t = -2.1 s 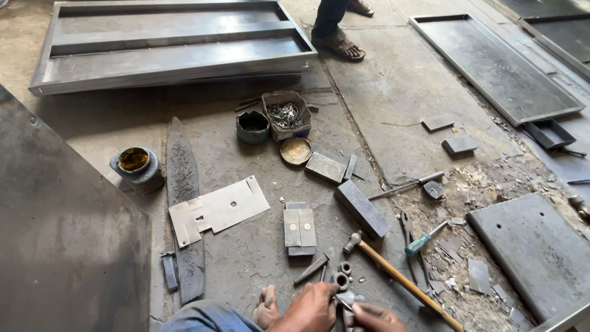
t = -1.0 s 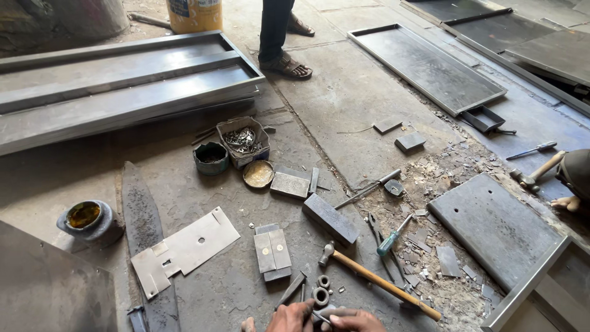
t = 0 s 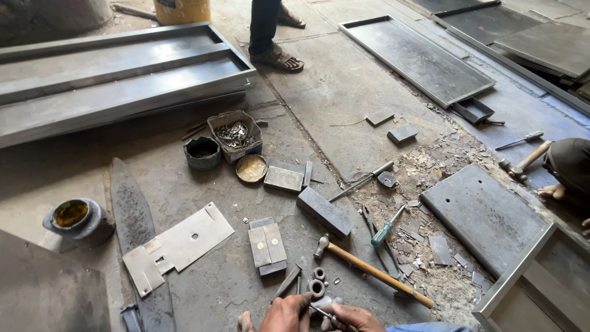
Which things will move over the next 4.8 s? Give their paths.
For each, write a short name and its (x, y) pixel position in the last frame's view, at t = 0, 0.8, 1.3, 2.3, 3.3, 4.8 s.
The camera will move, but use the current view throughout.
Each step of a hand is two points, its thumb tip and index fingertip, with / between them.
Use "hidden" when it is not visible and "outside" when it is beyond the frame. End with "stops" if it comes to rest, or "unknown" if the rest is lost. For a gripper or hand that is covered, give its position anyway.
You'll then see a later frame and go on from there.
T-handle tap wrench: (332, 318) (328, 319) (318, 311) (320, 304) (319, 305) (340, 315)
dark steel plate with holes: (305, 321) (302, 325) outside outside outside outside
right hand: (337, 299)/(321, 299) (327, 328)/(312, 307) outside/(326, 312) outside/(329, 306) outside/(326, 304) (352, 297)/(340, 288)

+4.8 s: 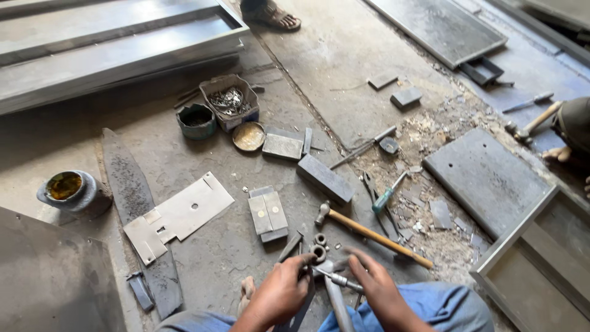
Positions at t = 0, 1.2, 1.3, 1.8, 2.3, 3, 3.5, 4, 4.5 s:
T-handle tap wrench: (339, 279) (330, 275) (322, 270) (322, 267) (313, 271) (328, 274) (314, 271) (334, 275) (312, 271)
dark steel plate with holes: (301, 309) (301, 282) (294, 275) hidden hidden (305, 278) stops
left hand: (310, 275)/(310, 258) (299, 278)/(303, 254) (293, 276)/(298, 249) (310, 272)/(308, 251) (303, 266)/(303, 253) (304, 277)/(304, 254) (297, 282)/(306, 259) (298, 276)/(308, 255) (298, 281)/(305, 256)
right hand: (351, 262)/(339, 254) (338, 257)/(338, 239) (332, 268)/(329, 249) (338, 276)/(325, 262) (322, 260)/(320, 242) (326, 269)/(321, 251) (333, 284)/(321, 270) (340, 267)/(331, 253) (334, 283)/(321, 267)

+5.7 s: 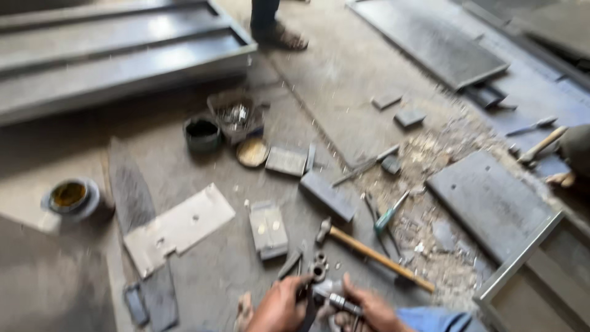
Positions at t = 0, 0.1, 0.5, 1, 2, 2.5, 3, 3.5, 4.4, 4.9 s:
T-handle tap wrench: (337, 301) (341, 296) (336, 289) (340, 291) (333, 291) (335, 289) (335, 289) (337, 294) (335, 299) (339, 288)
dark steel plate with holes: (308, 314) (302, 328) outside (310, 313) (308, 298) (309, 293) (310, 297) (311, 301) (301, 323) outside
left hand: (307, 303)/(312, 277) (309, 295)/(314, 276) (303, 289)/(311, 266) (307, 294)/(311, 269) (301, 290)/(308, 267) (301, 289)/(312, 265) (306, 291)/(312, 266) (304, 295)/(313, 270) (307, 299)/(308, 279) (308, 290)/(314, 267)
right hand: (344, 278)/(329, 276) (360, 269)/(338, 286) (350, 323)/(355, 286) (357, 314)/(364, 288) (359, 285)/(357, 274) (358, 276)/(342, 281) (353, 290)/(352, 278) (360, 283)/(344, 290) (367, 308)/(367, 278) (352, 295)/(338, 288)

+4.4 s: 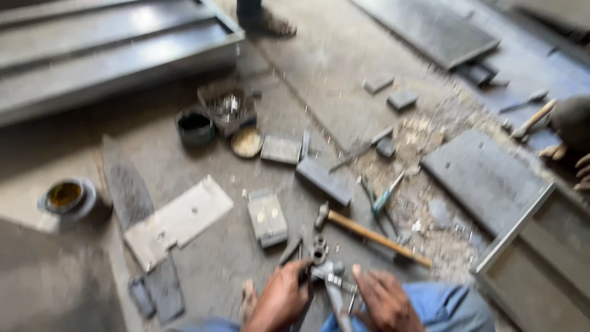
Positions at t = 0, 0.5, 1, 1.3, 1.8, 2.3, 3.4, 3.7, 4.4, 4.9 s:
T-handle tap wrench: (336, 280) (338, 269) (336, 271) (335, 268) (330, 267) (325, 270) (337, 274) stops
dark steel plate with holes: (303, 304) (287, 326) (290, 320) (306, 299) hidden hidden (313, 283) (311, 283) stops
left hand: (308, 282)/(308, 262) (308, 273)/(313, 251) (306, 273)/(311, 251) (310, 271)/(313, 249) (312, 267)/(310, 252) (310, 267)/(311, 253) (305, 279)/(312, 256) (303, 280)/(312, 257) (301, 276)/(309, 252) (301, 281)/(311, 256)
right hand: (367, 287)/(365, 258) (351, 275)/(338, 269) (366, 276)/(359, 270) (350, 286)/(343, 261) (342, 269)/(336, 254) (338, 269)/(333, 255) (355, 275)/(344, 278) (368, 273)/(363, 260) (359, 272)/(355, 258) (354, 268)/(352, 255)

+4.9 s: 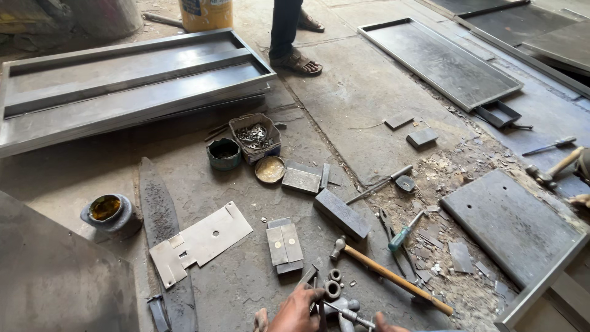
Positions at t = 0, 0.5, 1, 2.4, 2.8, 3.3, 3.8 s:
dark steel plate with holes: (322, 319) (319, 320) (317, 321) (319, 314) (320, 313) (315, 310) outside
left hand: (315, 319)/(325, 294) (316, 317)/(324, 294) (309, 318)/(319, 293) (312, 313)/(323, 291) (314, 314)/(324, 291) (316, 305)/(317, 284) (322, 323)/(332, 300)
right hand: (368, 312)/(365, 297) (359, 329)/(355, 308) (372, 317)/(371, 295) (363, 305)/(363, 289) (360, 303)/(356, 293) (358, 311)/(348, 306) (355, 331)/(349, 327)

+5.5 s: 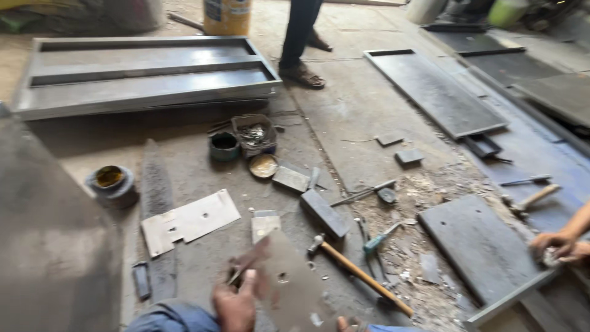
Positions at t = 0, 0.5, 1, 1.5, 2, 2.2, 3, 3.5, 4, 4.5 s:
T-handle tap wrench: hidden (373, 312) (337, 272) (322, 260) (330, 276) (334, 288) (350, 292) (328, 281) (345, 289) (338, 275)
dark steel plate with holes: (288, 286) (269, 300) (291, 277) (310, 285) (327, 295) (329, 296) (323, 296) (322, 298) (324, 300) (308, 329)
left hand: (252, 268)/(229, 258) (310, 285)/(319, 267) (301, 246)/(300, 221) (314, 267)/(310, 236) (323, 288)/(330, 264) (323, 291)/(328, 268) (314, 298)/(322, 271) (319, 301)/(325, 274) (323, 297)/(327, 269) (321, 285)/(327, 259)
right hand: (335, 321)/(335, 321) (365, 302)/(359, 296) (329, 302)/(337, 263) (328, 285)/(323, 257) (350, 299)/(339, 280) (352, 304)/(343, 289) (367, 289)/(371, 263) (351, 306)/(336, 280) (350, 306)/(343, 298) (356, 299)/(344, 269)

